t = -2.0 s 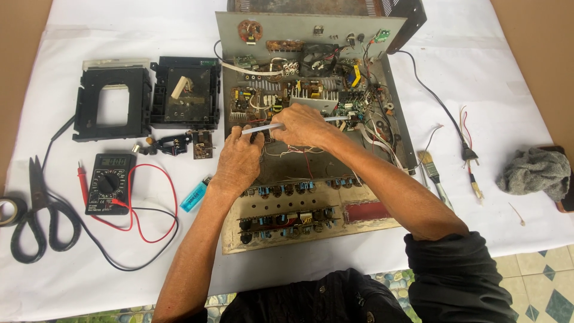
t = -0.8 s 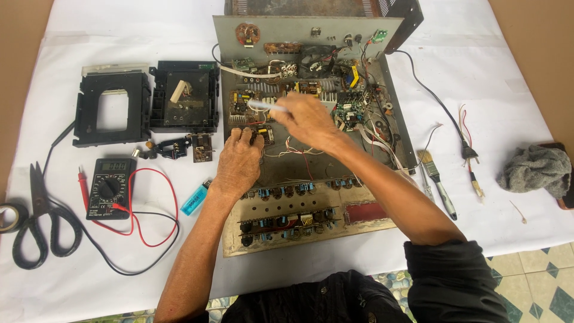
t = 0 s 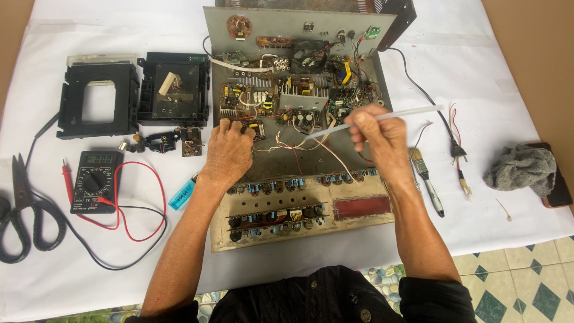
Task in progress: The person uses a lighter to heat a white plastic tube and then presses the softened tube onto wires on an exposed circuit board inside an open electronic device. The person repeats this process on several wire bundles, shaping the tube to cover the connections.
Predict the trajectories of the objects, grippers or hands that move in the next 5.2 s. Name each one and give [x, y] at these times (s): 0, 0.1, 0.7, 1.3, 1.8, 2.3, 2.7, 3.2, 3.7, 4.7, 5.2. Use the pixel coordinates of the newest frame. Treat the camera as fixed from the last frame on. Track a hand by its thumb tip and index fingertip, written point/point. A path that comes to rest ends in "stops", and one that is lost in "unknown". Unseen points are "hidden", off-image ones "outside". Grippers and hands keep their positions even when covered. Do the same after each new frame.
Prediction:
translucent white plastic stick: [370, 118] [388, 118] [367, 159] [282, 204] [283, 220] [382, 177] [376, 172] [369, 160] [380, 178] [369, 201] [370, 210]
blue lighter: [182, 194] [182, 194] [182, 194] [182, 194] [182, 194] [182, 194] [196, 183] [178, 182] [269, 167] [257, 164] [264, 161]
left hand: [244, 148]/[248, 138] [244, 146]/[249, 137] [249, 158]/[258, 146] [273, 188]/[286, 183] [271, 204]/[274, 209] [191, 186]/[180, 168] [199, 187]/[194, 179] [187, 178]/[180, 178] [275, 171]/[285, 157] [273, 160]/[270, 159] [286, 156]/[281, 149]
right hand: [361, 115]/[348, 123] [370, 115]/[363, 115] [364, 154]/[353, 148] [278, 235]/[273, 212] [283, 242]/[280, 219] [382, 182]/[380, 170] [389, 173]/[374, 166] [383, 158]/[371, 156] [382, 179]/[373, 174] [362, 201]/[353, 197] [356, 206]/[348, 202]

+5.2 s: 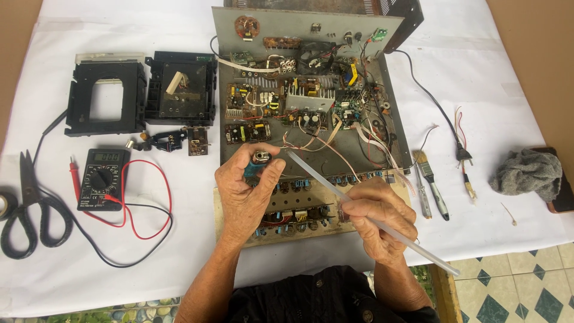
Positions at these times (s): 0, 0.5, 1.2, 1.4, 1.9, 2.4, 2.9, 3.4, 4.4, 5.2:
translucent white plastic stick: [366, 214] [363, 217] [369, 219] [369, 217] [372, 214] [374, 186] [376, 186] [374, 185] [387, 177] [374, 158]
blue lighter: [256, 165] [256, 168] [259, 169] [259, 169] [256, 170] [258, 174] [268, 184] [263, 182] [269, 187] [276, 184]
left hand: [282, 158]/[277, 152] [282, 158]/[277, 161] [282, 158]/[278, 165] [280, 159]/[279, 164] [281, 162]/[279, 164] [281, 168]/[281, 170] [288, 178]/[289, 170] [288, 174]/[287, 167] [298, 181]/[292, 160] [278, 184]/[292, 176]
right hand: [352, 210]/[344, 207] [352, 214]/[342, 210] [356, 215]/[345, 211] [358, 214]/[347, 210] [361, 211]/[350, 208] [374, 189]/[364, 187] [376, 187]/[365, 185] [375, 185]/[364, 183] [394, 178]/[378, 173] [377, 159]/[367, 155]

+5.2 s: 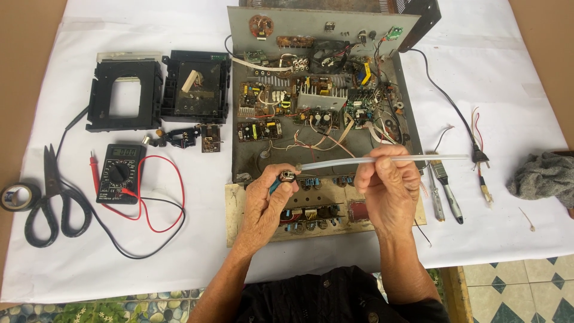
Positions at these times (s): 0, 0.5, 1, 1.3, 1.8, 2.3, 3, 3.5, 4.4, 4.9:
translucent white plastic stick: [382, 159] [366, 157] [353, 153] [350, 152] [347, 155] [345, 154] [342, 156] [343, 155] [394, 136] [372, 131]
blue lighter: [280, 181] [266, 189] [262, 193] [263, 193] [263, 194] [265, 188] [267, 187] [267, 188] [199, 166] [190, 174]
left hand: [284, 182]/[298, 174] [280, 178]/[286, 179] [283, 180]/[279, 178] [282, 179]/[279, 178] [285, 179]/[277, 176] [286, 181]/[271, 171] [285, 179]/[272, 171] [286, 179]/[274, 171] [204, 170]/[197, 167] [196, 169]/[185, 157]
right hand: [385, 159]/[376, 155] [366, 155]/[360, 152] [354, 151]/[346, 149] [352, 149]/[345, 147] [348, 152]/[341, 151] [348, 151]/[340, 150] [345, 152]/[338, 152] [345, 153]/[339, 151] [380, 132]/[375, 129] [357, 130]/[355, 125]

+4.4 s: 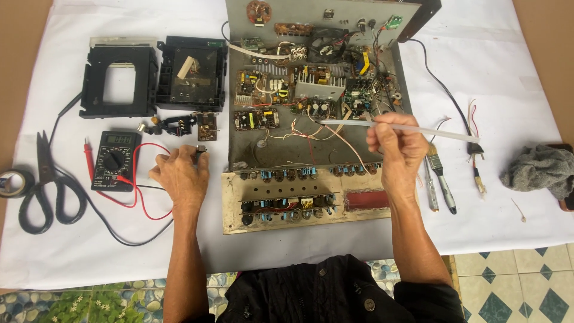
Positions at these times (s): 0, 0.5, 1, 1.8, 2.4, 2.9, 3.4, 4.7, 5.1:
translucent white plastic stick: [396, 127] [374, 121] [318, 103] [293, 93] [258, 96] [266, 95] [295, 97] [282, 123] [277, 124]
blue lighter: [197, 154] [188, 161] [183, 165] stops
left hand: [202, 158]/[195, 156] [195, 157]/[184, 145] [264, 164]/[264, 159] [255, 164]/[255, 159] [234, 163]/[238, 159] outside [228, 147]/[232, 134] [242, 142]/[255, 128] [242, 142]/[255, 130]
right hand: [383, 122]/[378, 119] [359, 119]/[357, 115] [305, 104]/[298, 104] [280, 95]/[275, 96] [246, 97]/[242, 97] [255, 99]/[249, 99] [280, 100]/[275, 100] [275, 119]/[274, 119] [273, 119]/[277, 121]

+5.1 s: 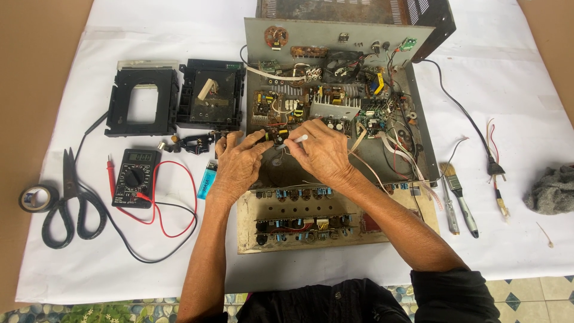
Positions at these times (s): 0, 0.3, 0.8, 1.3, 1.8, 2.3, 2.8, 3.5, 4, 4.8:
translucent white plastic stick: [292, 142] [292, 141] [291, 141] [293, 150] [283, 141] [288, 144] [286, 148] [294, 137] [282, 145] [290, 130]
left hand: [258, 158]/[270, 147] [263, 149]/[270, 135] [268, 144]/[273, 137] stops
right hand: [289, 137]/[293, 139] [286, 138]/[291, 142] [284, 140]/[286, 142] [290, 142]/[291, 143] [280, 145]/[287, 144] [287, 145]/[293, 144] [289, 146]/[294, 145] [287, 142]/[290, 142] stops

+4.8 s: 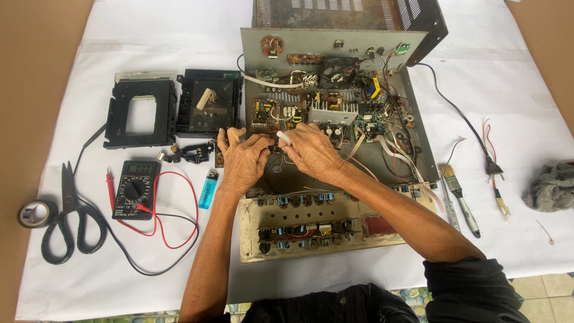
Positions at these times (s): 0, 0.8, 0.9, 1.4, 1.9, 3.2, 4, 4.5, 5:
translucent white plastic stick: [284, 138] [275, 137] [275, 138] [277, 137] [274, 138] [271, 141] [302, 110] stops
right hand: [283, 147]/[289, 147] [273, 150]/[281, 149] [278, 146]/[286, 146] [275, 149]/[281, 148] [277, 147]/[282, 149] [280, 144]/[282, 146] [294, 134]/[292, 134] stops

